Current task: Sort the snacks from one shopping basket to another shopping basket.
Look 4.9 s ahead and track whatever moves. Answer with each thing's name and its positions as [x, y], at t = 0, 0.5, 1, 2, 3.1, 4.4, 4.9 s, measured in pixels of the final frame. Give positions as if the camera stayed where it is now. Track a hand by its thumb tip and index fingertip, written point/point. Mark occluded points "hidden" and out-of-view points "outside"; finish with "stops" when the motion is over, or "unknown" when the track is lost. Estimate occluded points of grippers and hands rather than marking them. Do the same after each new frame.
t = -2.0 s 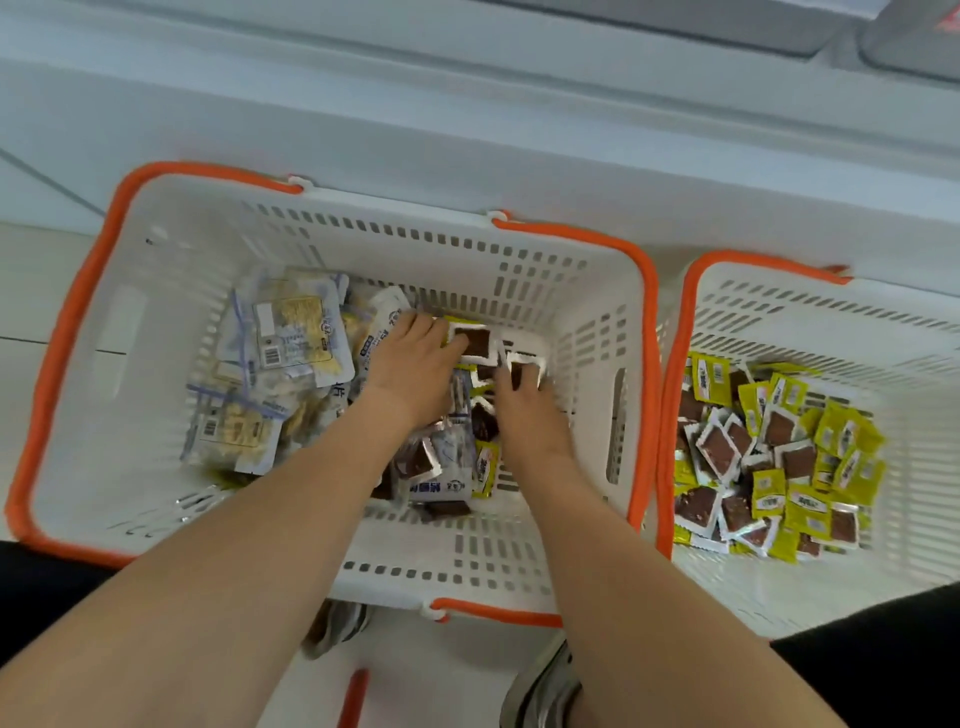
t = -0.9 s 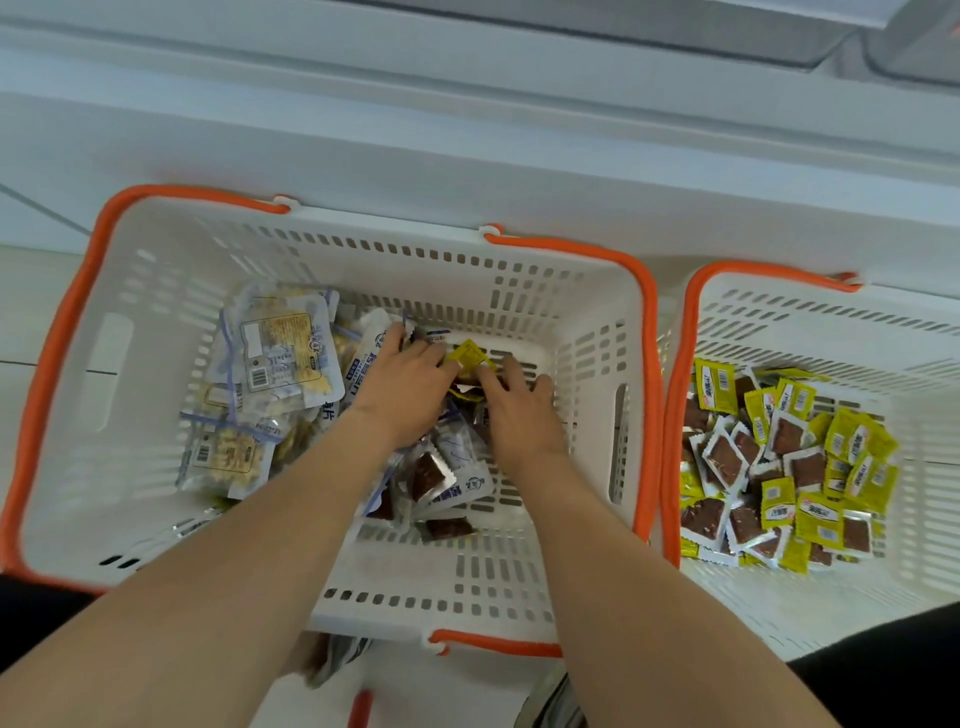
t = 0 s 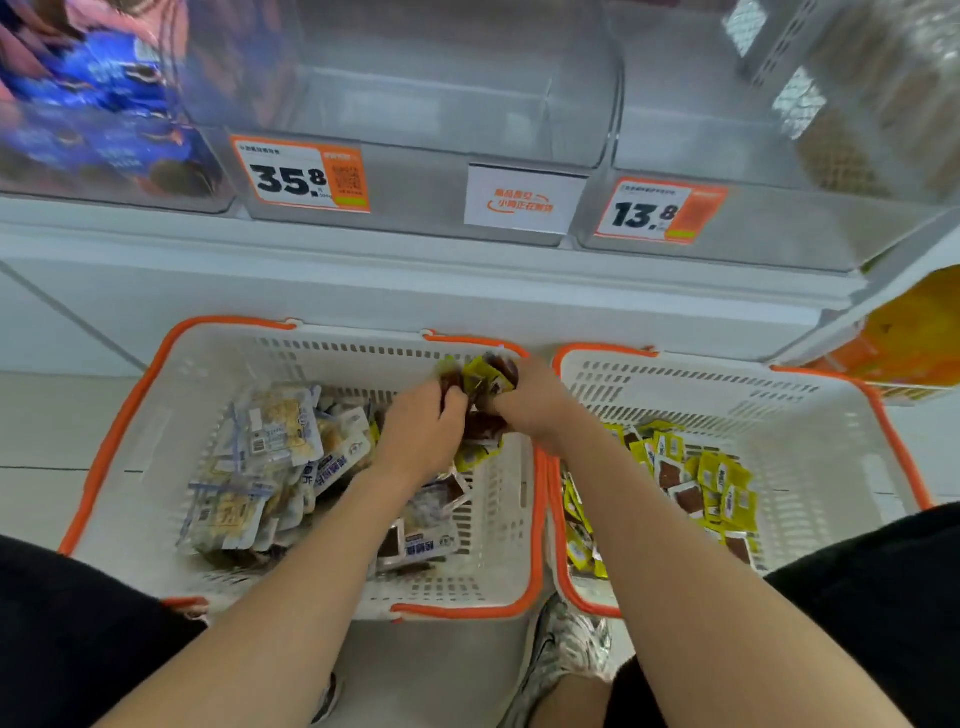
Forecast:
bunch of yellow and brown snack packets: [478, 393] [604, 496] hidden hidden hidden hidden hidden
bunch of yellow and brown snack packets: hidden [415, 440] [415, 440] [415, 440] [415, 440] [378, 452] [376, 454]
clear fish snack pouch with white label: [426, 528] [426, 528] [429, 540] [319, 409] stops
left hand: [456, 388]/[448, 421] [492, 481]/[500, 486] [425, 536]/[436, 472] [382, 494]/[414, 462] [376, 490]/[399, 466] [344, 462]/[346, 438] [344, 462]/[346, 438]
right hand: [484, 410]/[477, 399] [607, 421]/[600, 411] [477, 469]/[465, 459] [428, 529]/[432, 528] [465, 518]/[460, 511] [398, 478]/[423, 447] [416, 495]/[400, 438]

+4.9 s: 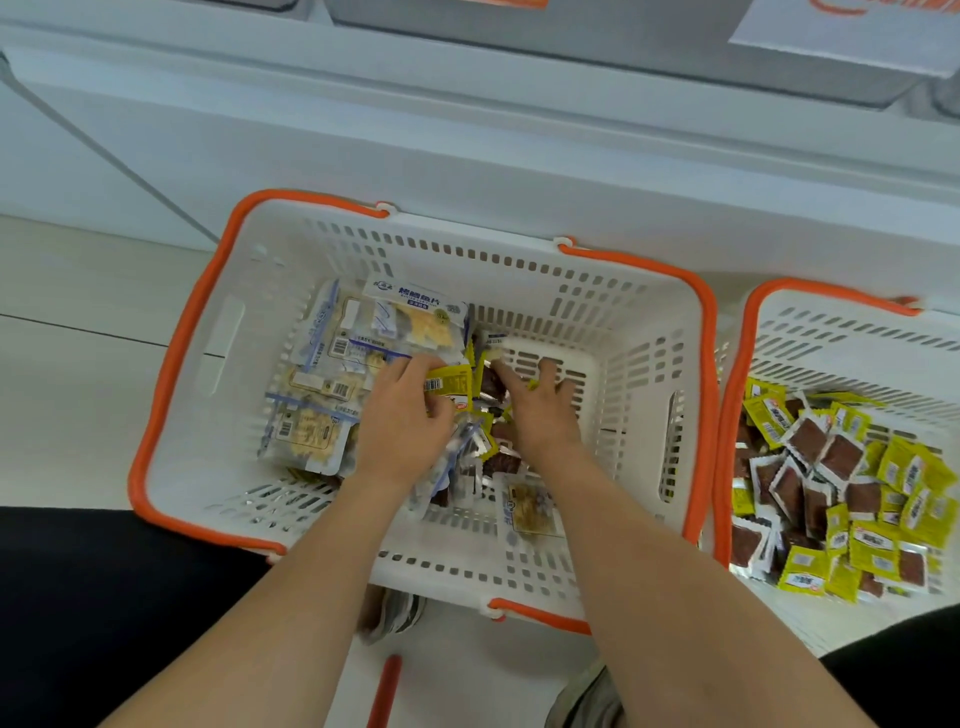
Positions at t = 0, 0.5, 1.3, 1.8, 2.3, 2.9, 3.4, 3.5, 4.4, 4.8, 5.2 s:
bunch of yellow and brown snack packets: [473, 384] [496, 399] [796, 396] [871, 511] hidden hidden hidden hidden hidden hidden hidden
clear fish snack pouch with white label: [410, 317] [410, 317] [410, 317] [410, 317] [410, 317] [410, 317] [410, 317] [410, 317] [410, 317] [481, 358] [482, 355]
small clear fish snack pouch: [528, 510] [528, 510] [528, 510] [538, 516] [518, 348] [567, 358] stops
bunch of yellow and brown snack packets: hidden hidden hidden [517, 454] [517, 454] [517, 454] [503, 445] [499, 439] [496, 434] [502, 449] [513, 439]
left hand: [438, 394]/[442, 365] [461, 398]/[476, 366] [698, 369]/[701, 339] [542, 543]/[517, 501] [467, 371]/[510, 359] [491, 368]/[523, 342] [479, 452]/[491, 362] [484, 458]/[487, 357] [465, 452]/[493, 395] [489, 486]/[475, 413] [457, 454]/[466, 439]
right hand: [510, 430]/[498, 364] [535, 450]/[544, 412] [774, 370]/[781, 349] [663, 400]/[646, 383] [606, 378]/[586, 363] [577, 438]/[569, 429] [494, 501]/[522, 402] [495, 498]/[514, 376] [549, 469]/[532, 406] [550, 470]/[544, 412] [547, 461]/[554, 395]

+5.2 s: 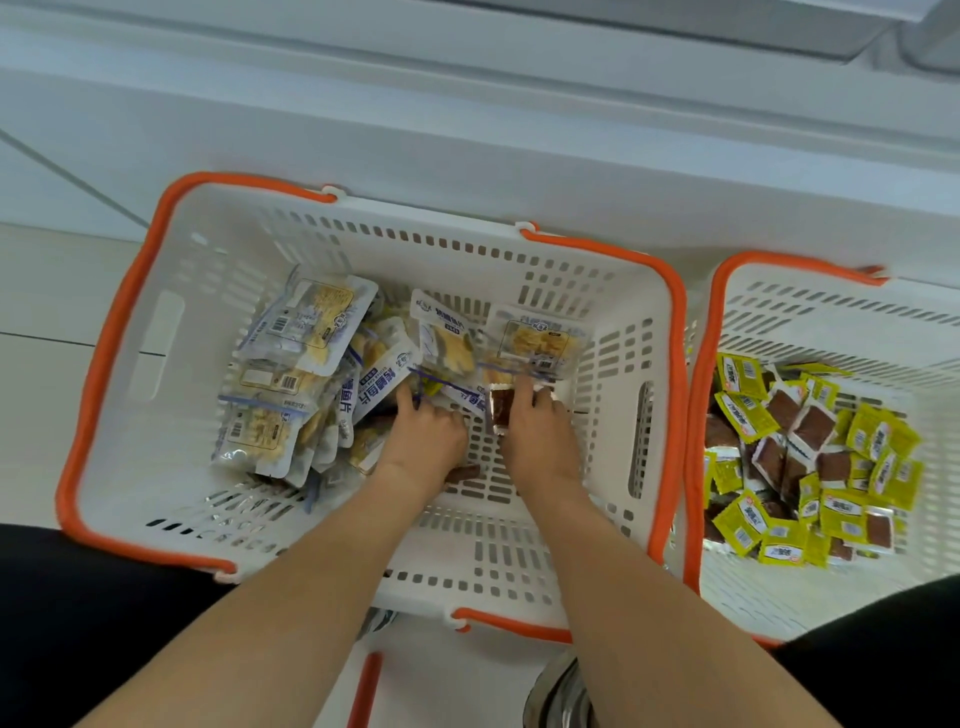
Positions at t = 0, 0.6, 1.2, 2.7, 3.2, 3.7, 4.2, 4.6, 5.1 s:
bunch of yellow and brown snack packets: [483, 428] [483, 419] [444, 426] [863, 519] hidden hidden hidden hidden hidden
clear fish snack pouch: hidden hidden hidden hidden [527, 482] [491, 412] [539, 382] stops
bunch of yellow and brown snack packets: hidden hidden hidden hidden [438, 485] [438, 485] [484, 452] [471, 455] [482, 445]
left hand: [427, 446]/[435, 430] [452, 460]/[459, 444] [449, 441]/[451, 422] [646, 413]/[666, 424] [441, 388]/[414, 324] [470, 426]/[484, 418] [443, 449]/[478, 376] [439, 455]/[445, 420] [436, 457]/[447, 428]
right hand: [521, 447]/[525, 379] [503, 445]/[535, 384] [493, 445]/[499, 399] [757, 385]/[724, 371] [553, 408]/[542, 399] [568, 349]/[553, 318] [533, 461]/[527, 453] [488, 447]/[525, 376] [497, 444]/[529, 406]

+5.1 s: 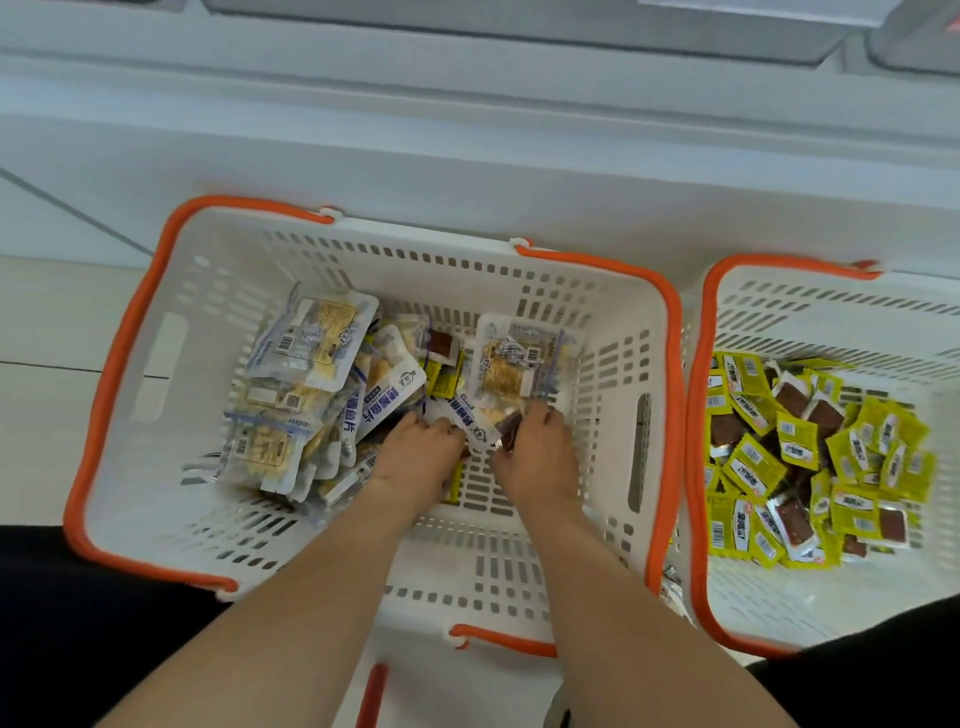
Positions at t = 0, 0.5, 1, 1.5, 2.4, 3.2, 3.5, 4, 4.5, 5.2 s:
bunch of yellow and brown snack packets: [483, 455] [488, 443] [516, 421] [910, 430] hidden hidden hidden hidden hidden hidden
bunch of clear fish snack pouches: [318, 339] [318, 339] [318, 339] [318, 339] [351, 337] [364, 305] [395, 254] [536, 450] [517, 481] [517, 481]
bunch of clear fish snack pouches: hidden hidden hidden hidden hidden hidden hidden [321, 399] [330, 383] [301, 368]
left hand: [439, 469]/[449, 438] [466, 437]/[464, 418] [480, 372]/[486, 389] [659, 431]/[654, 445] [442, 415]/[356, 312] [370, 317]/[339, 318] [420, 325]/[368, 284] [452, 455]/[409, 365] [401, 403]/[386, 358] [246, 333]/[246, 252]
right hand: [499, 453]/[530, 414] [505, 484]/[519, 450] [494, 420]/[505, 405] [768, 374]/[822, 381] [441, 377]/[477, 334] [403, 340]/[406, 303] [473, 282]/[463, 232] [576, 453]/[552, 418] [453, 401]/[453, 363] [452, 325]/[456, 295]

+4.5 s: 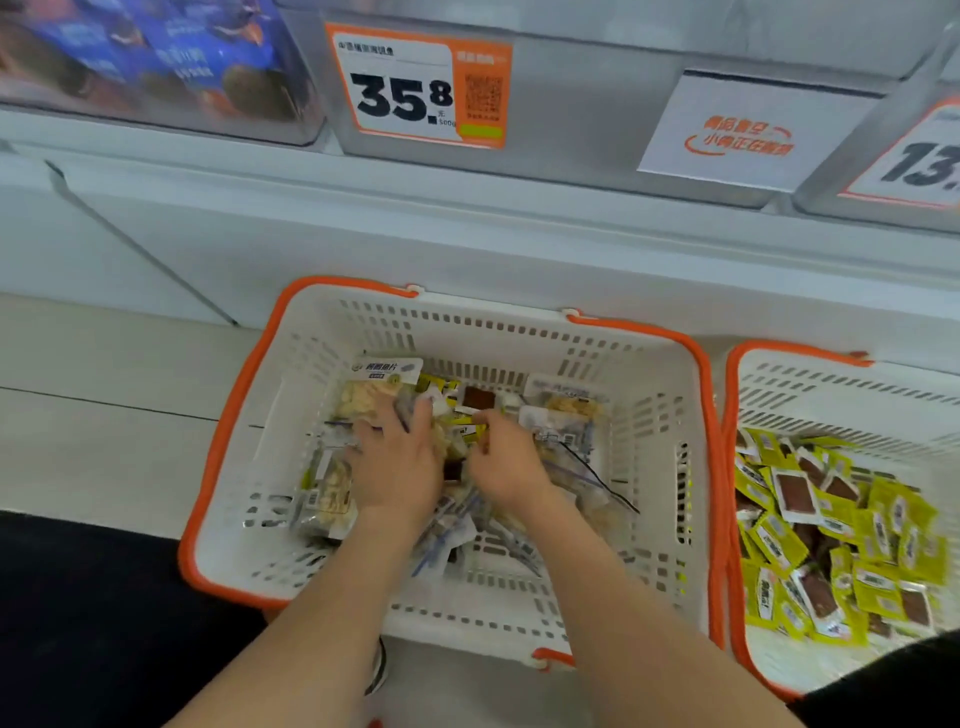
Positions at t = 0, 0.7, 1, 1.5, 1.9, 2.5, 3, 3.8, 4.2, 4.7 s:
bunch of clear fish snack pouches: [367, 428] [359, 408] [423, 364] [563, 491] [550, 500] [557, 487] [557, 487] [557, 487] hidden hidden
clear fish snack pouch with white label: hidden [460, 406] [536, 359] [584, 459] [571, 503] [585, 472] [585, 472] [585, 472] hidden hidden
bunch of yellow and brown snack packets: hidden hidden hidden [375, 401] [375, 401] [380, 397] [395, 384] [419, 431] [438, 403] [592, 376]
bunch of yellow and brown snack packets: hidden hidden hidden [471, 426] [471, 426] [471, 426] [454, 411] [459, 418] [509, 386] [711, 385]
left hand: [427, 451]/[416, 409] [323, 376]/[332, 313] [382, 367]/[386, 297] [543, 480]/[573, 432] [572, 534]/[519, 452] [427, 440]/[410, 413] [397, 383]/[364, 377] [424, 456]/[426, 408] [446, 411]/[437, 399] [584, 374]/[577, 384]
right hand: [474, 451]/[474, 418] [482, 381]/[486, 357] [591, 326]/[595, 319] [587, 427]/[604, 372] [593, 514]/[580, 462] [519, 446]/[508, 415] [445, 456]/[477, 395] [462, 451]/[454, 411] [490, 405]/[491, 391] [683, 391]/[695, 386]

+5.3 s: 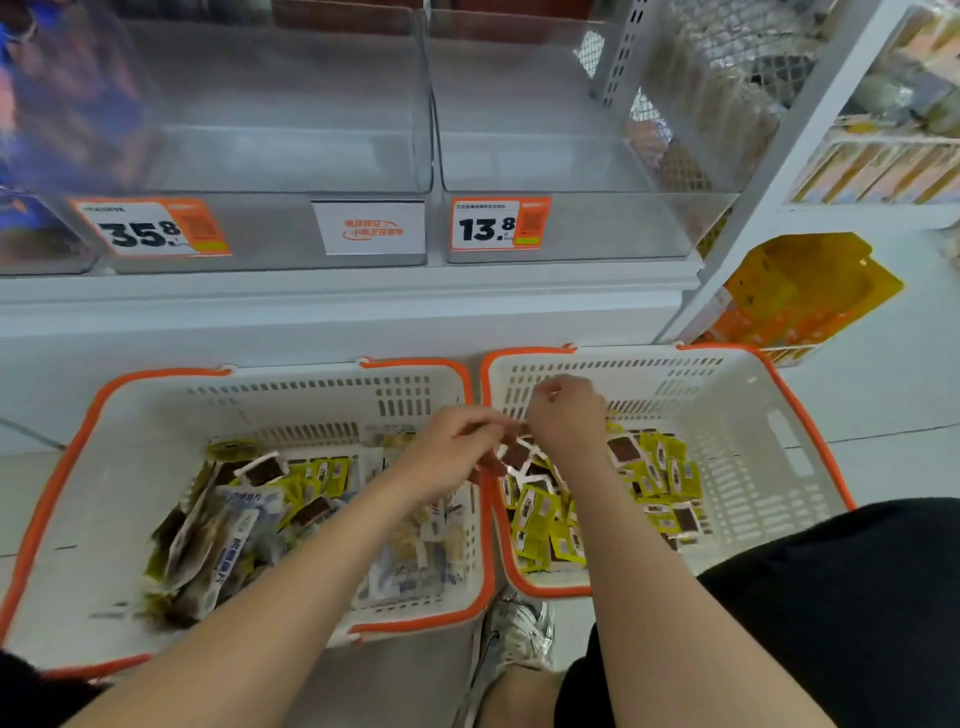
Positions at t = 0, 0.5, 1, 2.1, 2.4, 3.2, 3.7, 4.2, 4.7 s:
brown snack packet with white edge: [312, 513] [312, 513] [307, 512] [379, 469] [515, 393] [540, 449] hidden hidden hidden
clear fish snack pouch with white label: [228, 543] [241, 516] [231, 511] [284, 414] [383, 412] [404, 528] hidden hidden hidden
clear fish snack pouch with white label: hidden hidden hidden hidden [241, 499] [241, 499] [241, 499] [213, 490] [386, 512]
left hand: [502, 424]/[521, 421] [262, 544]/[211, 494] [218, 523]/[204, 512] [236, 400]/[235, 379] [330, 390]/[318, 344] [365, 489]/[378, 496] [287, 521]/[185, 537] [236, 563]/[203, 552] [231, 538]/[224, 528]
right hand: [543, 402]/[538, 400] [330, 514]/[326, 517] [307, 509]/[298, 512] [372, 454]/[370, 445] [502, 389]/[514, 394] [384, 437]/[374, 435] [302, 488]/[312, 465] [250, 477]/[252, 478] [379, 476]/[384, 461]

